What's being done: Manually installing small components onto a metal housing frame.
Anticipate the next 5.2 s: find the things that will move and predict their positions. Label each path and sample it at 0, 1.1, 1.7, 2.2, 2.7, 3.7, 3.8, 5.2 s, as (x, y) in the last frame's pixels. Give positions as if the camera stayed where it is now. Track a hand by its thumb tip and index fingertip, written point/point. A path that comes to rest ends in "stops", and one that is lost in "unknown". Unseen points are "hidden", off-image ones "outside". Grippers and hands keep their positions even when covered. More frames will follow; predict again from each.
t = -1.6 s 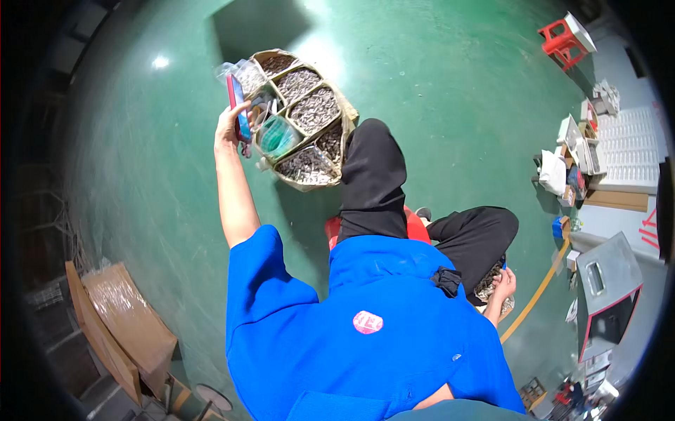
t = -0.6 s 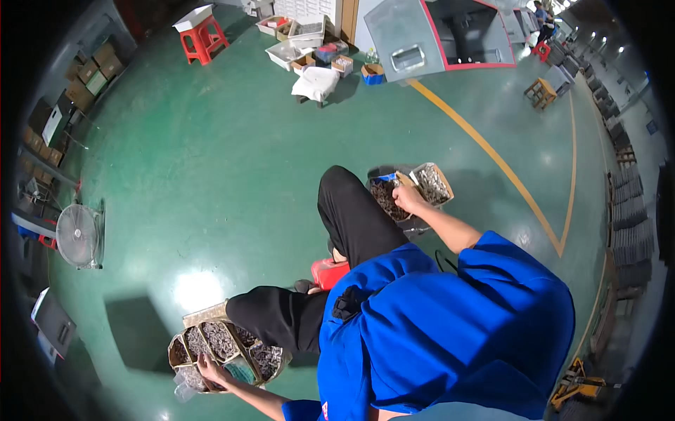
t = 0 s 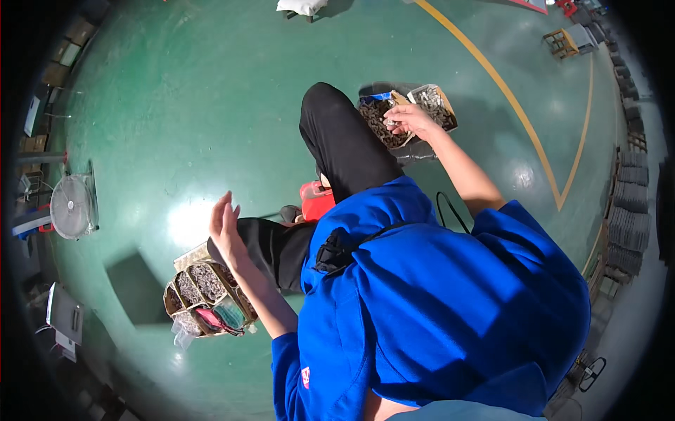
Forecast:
gray metal housing with red rim: (529, 4) (529, 4) (529, 4) (529, 4) (529, 4) outside outside outside
few small plugs: (391, 123) hidden hidden hidden hidden hidden hidden outside
left hand: (226, 206)/(225, 196) (275, 209)/(279, 204) (256, 233)/(258, 228) (260, 233)/(262, 226) (259, 233)/(263, 228) (265, 227)/(267, 221) stops
right hand: (389, 114)/(386, 116) (392, 126)/(391, 122) (395, 133)/(396, 130) (385, 93)/(383, 91) (336, 11)/(333, 9) outside outside outside

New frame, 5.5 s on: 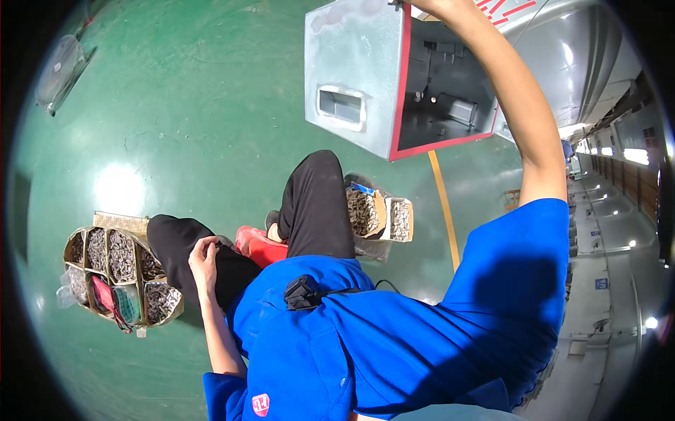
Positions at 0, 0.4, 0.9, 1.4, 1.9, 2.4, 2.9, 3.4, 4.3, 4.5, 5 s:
gray metal housing with red rim: (399, 76) (405, 63) (402, 60) (400, 51) (421, 60) (403, 54) (369, 50) (343, 37) (290, 38) (304, 30) (441, 60)
left hand: (211, 242)/(215, 239) (212, 242)/(216, 238) (207, 180)/(213, 178) outside outside outside outside (228, 124)/(242, 112) (156, 151)/(171, 122) (151, 134)/(160, 111) (374, 126)/(394, 93)
right hand: outside outside (417, 119)/(422, 110) (375, 142)/(387, 119) (356, 148)/(371, 118) (364, 147)/(377, 117) (359, 143)/(368, 112) (369, 215)/(370, 212) (364, 225)/(362, 223) stops

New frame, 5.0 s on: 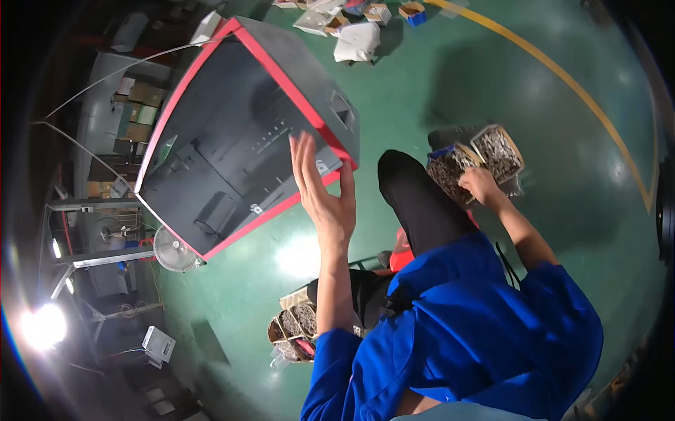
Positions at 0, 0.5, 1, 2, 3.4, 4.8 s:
gray metal housing with red rim: (248, 137) (250, 171) (198, 238) (189, 244) (207, 232) (189, 280)
small plug: hidden (390, 133) (210, 153) (192, 193) hidden hidden
left hand: (340, 164)/(311, 138) (321, 199)/(285, 185) (292, 254)/(272, 237) (270, 275)/(258, 263) (256, 281)/(237, 273) (328, 265)/(326, 265)
right hand: (463, 184)/(465, 183) (398, 135)/(395, 132) (214, 152)/(212, 145) (199, 190)/(195, 186) (264, 167)/(272, 151) (445, 184)/(451, 171)

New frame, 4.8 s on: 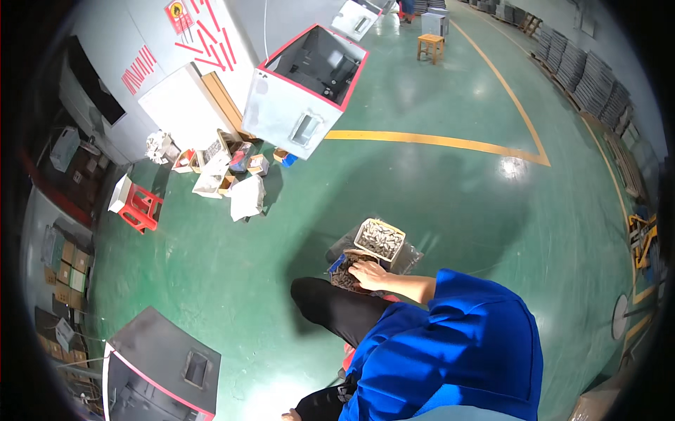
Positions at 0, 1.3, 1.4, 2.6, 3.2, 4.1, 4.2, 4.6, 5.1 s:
handful of small pale plugs: hidden hidden hidden hidden hidden (348, 271) (352, 270) (351, 271) (333, 299)
left hand: (295, 402)/(292, 403) (211, 411)/(202, 381) (220, 402)/(212, 374) outside/(235, 398) (209, 356)/(207, 341) (314, 367)/(321, 366) (315, 371)/(322, 369) (319, 378)/(324, 377) (299, 337)/(311, 322)
right hand: (354, 286)/(354, 272) (352, 288)/(351, 276) (352, 287)/(351, 275) (351, 288)/(350, 274) (347, 280)/(342, 272) (341, 273)/(346, 277) (341, 271)/(346, 274) (341, 261)/(351, 268) (294, 323)/(309, 325)

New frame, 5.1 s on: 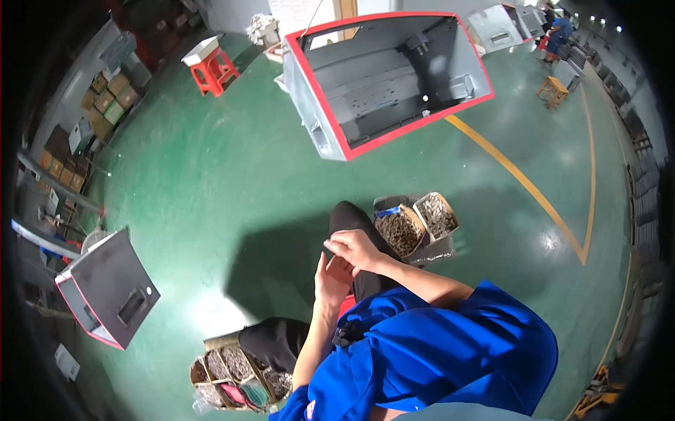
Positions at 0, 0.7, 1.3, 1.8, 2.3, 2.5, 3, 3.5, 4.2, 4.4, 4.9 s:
gray metal housing with red rim: (380, 84) (394, 98) (378, 86) (363, 101) (344, 125) (339, 129) (340, 121) (323, 120) (285, 130) (280, 132) (279, 131)
handful of small pale plugs: (371, 241) (318, 266) (311, 297) (318, 307) (318, 316) (319, 319) (321, 314) (321, 314) stops
left hand: (322, 256)/(342, 249) (301, 259)/(306, 238) (298, 289)/(300, 279) (305, 299)/(308, 292) (305, 306)/(312, 313) (305, 309)/(312, 316) (310, 305)/(315, 302) stops
right hand: (331, 241)/(342, 251) (338, 177)/(339, 158) (329, 155)/(335, 141) (344, 180)/(347, 165) (377, 170)/(377, 172) (392, 150)/(393, 159) (413, 121)/(410, 134) (400, 126)/(398, 134) (314, 210)/(305, 167) (320, 198)/(318, 149) (364, 155)/(377, 115)

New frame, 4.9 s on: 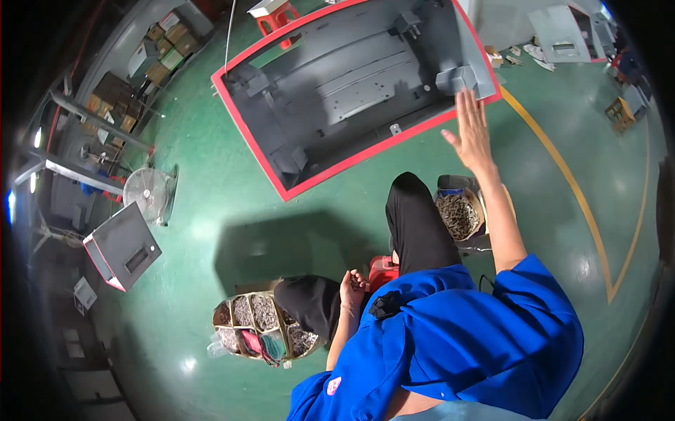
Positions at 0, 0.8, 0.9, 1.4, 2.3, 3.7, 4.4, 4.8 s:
gray metal housing with red rim: (353, 89) (338, 100) (335, 98) (319, 106) (252, 150) stops
left hand: (348, 270)/(355, 271) (351, 270)/(359, 266) (352, 270)/(359, 267) (347, 269)/(353, 278) (435, 241)/(433, 239) (289, 300)/(283, 288) (292, 276)/(286, 266) (292, 275)/(287, 267)
right hand: (442, 130)/(462, 92) (459, 140)/(473, 114) (451, 150)/(463, 122) (404, 209)/(408, 175) (423, 221)/(409, 224) (447, 222)/(453, 209) (448, 219)/(450, 210) (440, 216)/(437, 205)

